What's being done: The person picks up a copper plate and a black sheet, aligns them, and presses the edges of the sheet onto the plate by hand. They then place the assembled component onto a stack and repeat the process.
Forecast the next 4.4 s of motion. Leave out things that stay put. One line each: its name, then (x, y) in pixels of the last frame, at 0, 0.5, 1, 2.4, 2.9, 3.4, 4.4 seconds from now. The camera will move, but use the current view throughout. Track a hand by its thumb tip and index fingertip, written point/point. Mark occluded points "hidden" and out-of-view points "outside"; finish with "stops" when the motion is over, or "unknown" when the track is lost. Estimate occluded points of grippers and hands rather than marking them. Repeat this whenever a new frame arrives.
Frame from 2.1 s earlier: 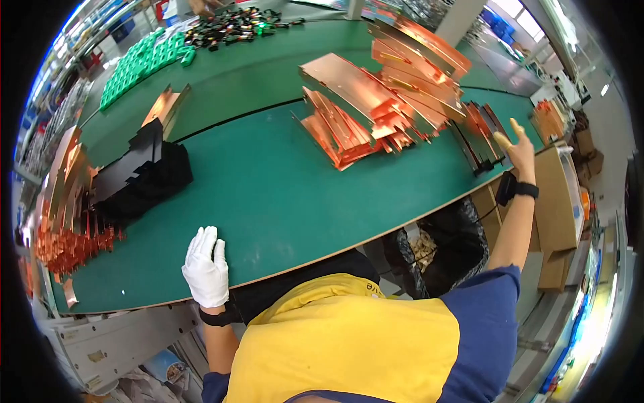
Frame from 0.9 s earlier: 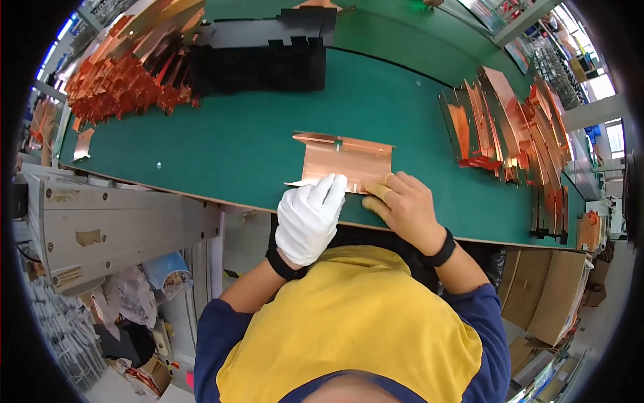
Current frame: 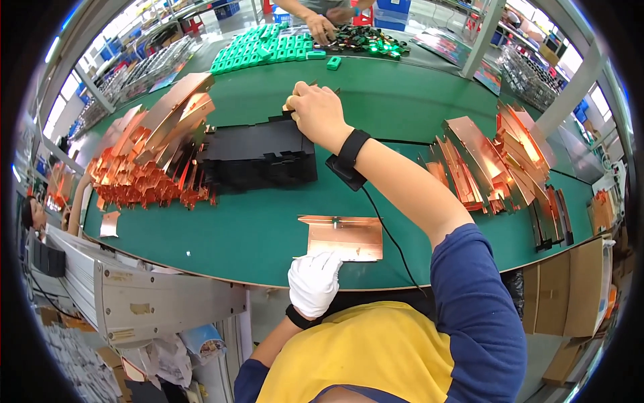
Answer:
notched black sheet: (257, 140) (253, 132) (377, 88) (375, 155) (371, 161) (366, 166) (351, 210)
right hand: (292, 111)/(291, 108) (285, 99)/(283, 92) (381, 102)/(376, 102) (389, 189)/(387, 191) (387, 189)/(385, 192) (387, 190)/(384, 193) (399, 201)/(395, 196)

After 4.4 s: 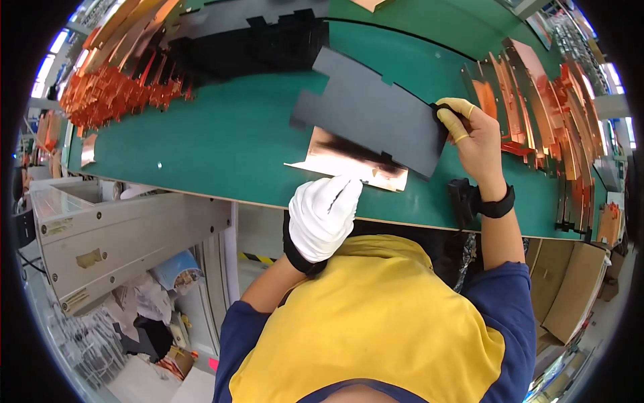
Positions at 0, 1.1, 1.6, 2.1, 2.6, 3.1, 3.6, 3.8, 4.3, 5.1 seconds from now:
folded copper plate: (354, 166) (361, 154) (357, 157) (354, 156) (356, 155) (348, 162) (348, 162) (348, 162) (348, 179) (348, 167)
notched black sheet: (372, 113) (434, 78) (423, 86) (391, 102) (401, 103) (412, 103) (376, 143) (363, 130) (349, 154) (347, 160)
left hand: (349, 194)/(361, 180) (365, 181)/(363, 171) (352, 175)/(352, 172) (221, 278)/(222, 285) (360, 177)/(352, 174) (345, 169)/(347, 169) (269, 268)/(267, 261) (337, 205)/(340, 194) (353, 203)/(347, 171) (352, 204)/(349, 174)
right hand: (435, 115)/(431, 107) (478, 120)/(480, 108) (484, 130)/(487, 115) (465, 130)/(467, 113) unknown

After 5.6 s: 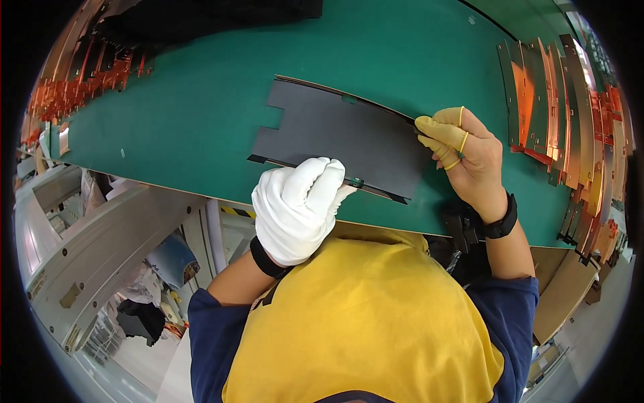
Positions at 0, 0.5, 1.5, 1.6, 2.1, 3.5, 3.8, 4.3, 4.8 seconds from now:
folded copper plate: (340, 139) (340, 140) (342, 139) (344, 138) (341, 137) (357, 121) (336, 115) (374, 105) (541, 232)
notched black sheet: (340, 137) (339, 138) (342, 137) (344, 136) (341, 135) (358, 120) (335, 113) (372, 104) (557, 207)
left hand: (342, 186)/(337, 164) (340, 190)/(342, 166) (339, 188)/(340, 167) (340, 189)/(341, 168) (340, 186)/(329, 177) (338, 186)/(323, 166) (331, 166)/(320, 160) (354, 194)/(365, 211) (572, 260)/(587, 190)
right hand: (423, 137)/(415, 122) (425, 139)/(415, 123) (423, 132)/(419, 118) (422, 137)/(417, 122) (422, 128)/(409, 114) (384, 157)/(384, 78) (366, 153)/(357, 66) (387, 206)/(452, 78) (524, 275)/(575, 240)

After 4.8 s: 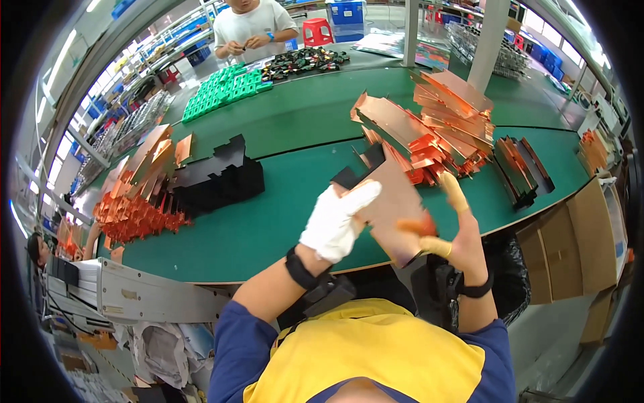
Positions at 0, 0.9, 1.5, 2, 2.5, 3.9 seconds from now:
folded copper plate: (390, 207) (527, 157) (517, 157) (517, 157) (517, 157) hidden
notched black sheet: (374, 186) (525, 156) (517, 158) (517, 158) (517, 158) hidden
folded copper plate: (360, 107) (360, 107) (360, 107) (354, 83) (275, 222) (287, 259)
notched black sheet: (209, 164) (209, 164) (209, 164) (209, 164) (209, 164) (278, 232)
left hand: (380, 189)/(376, 161) (302, 240)/(298, 223) (263, 263)/(261, 249) (275, 265)/(269, 251) (289, 278)/(288, 265) (284, 269)/(277, 266)
right hand: (422, 239)/(436, 185) (529, 171)/(544, 156) (326, 99)/(333, 98) (356, 92)/(363, 91) (308, 236)/(304, 234) (329, 208)/(324, 203)

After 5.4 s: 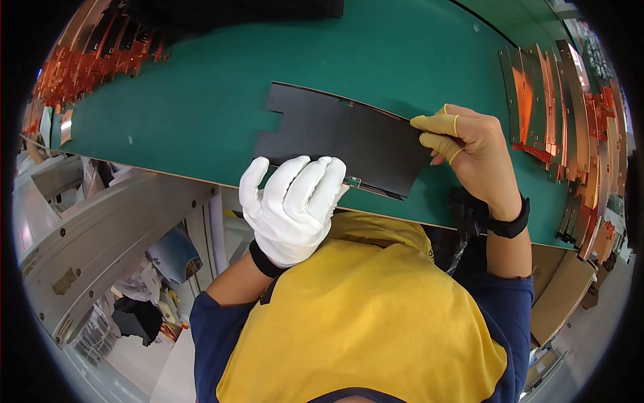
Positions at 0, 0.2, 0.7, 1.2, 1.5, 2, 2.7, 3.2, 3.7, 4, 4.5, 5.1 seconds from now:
folded copper plate: (342, 142) (342, 143) (343, 143) (342, 142) (343, 143) (343, 137) (345, 131) (351, 136) (345, 130) (373, 119) (388, 210) (401, 246)
notched black sheet: (342, 139) (342, 139) (342, 140) (342, 139) (342, 141) (340, 138) (335, 135) (340, 139) (339, 133) (366, 114) (419, 238) (449, 306)
left hand: (335, 183)/(337, 168) (334, 182)/(337, 168) (335, 183)/(338, 168) (337, 182)/(338, 168) (335, 183)/(338, 169) (334, 177)/(336, 174) (340, 169)/(349, 163) (349, 175)/(355, 166) (344, 170)/(351, 155) (350, 228)/(305, 118) (375, 171)/(432, 125) (381, 223)/(456, 188)
right hand: (426, 137)/(413, 123) (425, 138)/(412, 123) (426, 136)/(412, 123) (425, 138)/(410, 125) (424, 138)/(410, 125) (430, 141)/(415, 129) (366, 99)/(371, 89) (314, 81)/(317, 71) (368, 95)/(372, 85) (399, 105)/(403, 87) (460, 239)/(463, 198) (437, 279)/(457, 268)

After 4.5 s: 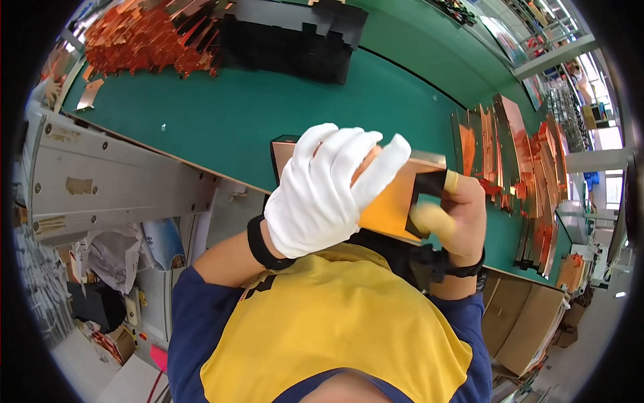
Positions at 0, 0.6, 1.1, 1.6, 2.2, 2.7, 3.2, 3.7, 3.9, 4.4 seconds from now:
folded copper plate: (367, 191) (377, 229) (381, 231) (371, 216) (363, 179) (378, 181) (370, 145) (379, 196) (371, 213) (375, 188)
notched black sheet: (387, 186) (412, 247) (406, 244) (386, 219) (356, 186) (376, 180) (369, 147) (412, 196) (404, 211) (372, 207)
left hand: (358, 176)/(391, 133) (360, 212)/(405, 166) (381, 238)/(415, 152) (361, 195)/(397, 144) (347, 186)/(363, 148) (313, 169)/(310, 132) (382, 214)/(349, 104) (362, 191)/(400, 122) (366, 239)/(398, 140) (387, 203)/(393, 115)
right hand: (412, 195)/(412, 179) (403, 237)/(416, 234) (405, 222)/(424, 229) (373, 247)/(401, 231) (344, 262)/(342, 249) (360, 213)/(359, 198) (369, 206)/(376, 185) (392, 241)/(395, 216) (394, 262)/(398, 232) (366, 318)/(372, 240)

